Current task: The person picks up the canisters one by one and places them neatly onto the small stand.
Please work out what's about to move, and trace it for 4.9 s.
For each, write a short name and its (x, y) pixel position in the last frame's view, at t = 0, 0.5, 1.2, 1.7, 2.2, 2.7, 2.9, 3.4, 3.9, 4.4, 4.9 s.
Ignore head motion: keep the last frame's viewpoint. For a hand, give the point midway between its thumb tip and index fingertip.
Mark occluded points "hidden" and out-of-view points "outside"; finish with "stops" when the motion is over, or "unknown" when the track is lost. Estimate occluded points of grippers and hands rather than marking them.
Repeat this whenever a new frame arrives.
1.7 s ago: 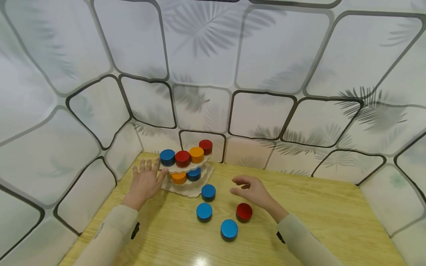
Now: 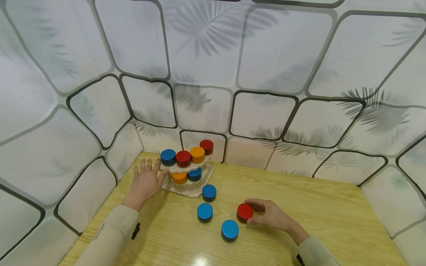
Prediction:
red round canister: (245, 213) (245, 213) (240, 199) (231, 186) (223, 179) (217, 175) (214, 174) (212, 171) (209, 169) stops
right hand: (245, 209) (245, 210) (240, 197) (230, 186) (222, 178) (215, 174) (213, 173) (210, 171) (208, 168) (207, 166) (205, 165)

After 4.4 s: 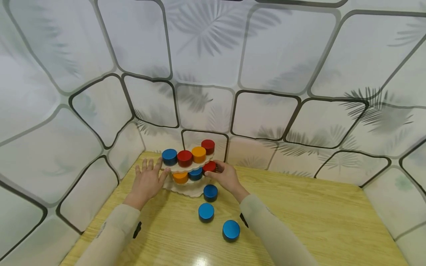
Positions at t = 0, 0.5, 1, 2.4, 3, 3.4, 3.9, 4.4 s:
right hand: (208, 166) (207, 165) (206, 164) (209, 168) (214, 178) (212, 184) (212, 189) (211, 191)

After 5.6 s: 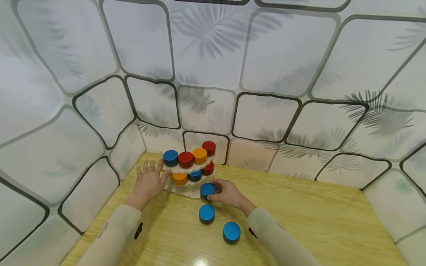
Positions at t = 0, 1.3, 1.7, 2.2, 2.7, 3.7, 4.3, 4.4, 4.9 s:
blue round canister: (208, 191) (200, 191) (198, 192) (194, 191) (191, 191) (188, 190) stops
right hand: (208, 190) (201, 190) (201, 190) (199, 191) (196, 190) (193, 191) (199, 195) (201, 195) (205, 204)

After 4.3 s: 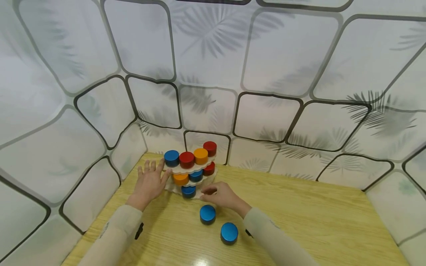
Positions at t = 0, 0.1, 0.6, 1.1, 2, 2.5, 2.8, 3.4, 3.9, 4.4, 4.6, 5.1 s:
blue round canister: (208, 214) (208, 214) (208, 214) (208, 214) (208, 208) (206, 196) (205, 193) (203, 189) stops
right hand: (200, 195) (202, 196) (206, 204) (207, 209) (207, 206) (206, 195) (205, 192) (203, 187) (202, 186) (203, 186) (207, 188) (223, 208)

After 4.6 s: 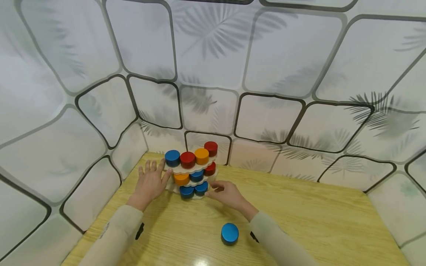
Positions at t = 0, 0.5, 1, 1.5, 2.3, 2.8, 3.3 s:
blue round canister: (230, 233) (230, 233) (230, 233) (229, 231) (220, 194) (216, 184) (214, 181)
right hand: (208, 189) (224, 209) (228, 226) (228, 227) (218, 192) (215, 183) (212, 180)

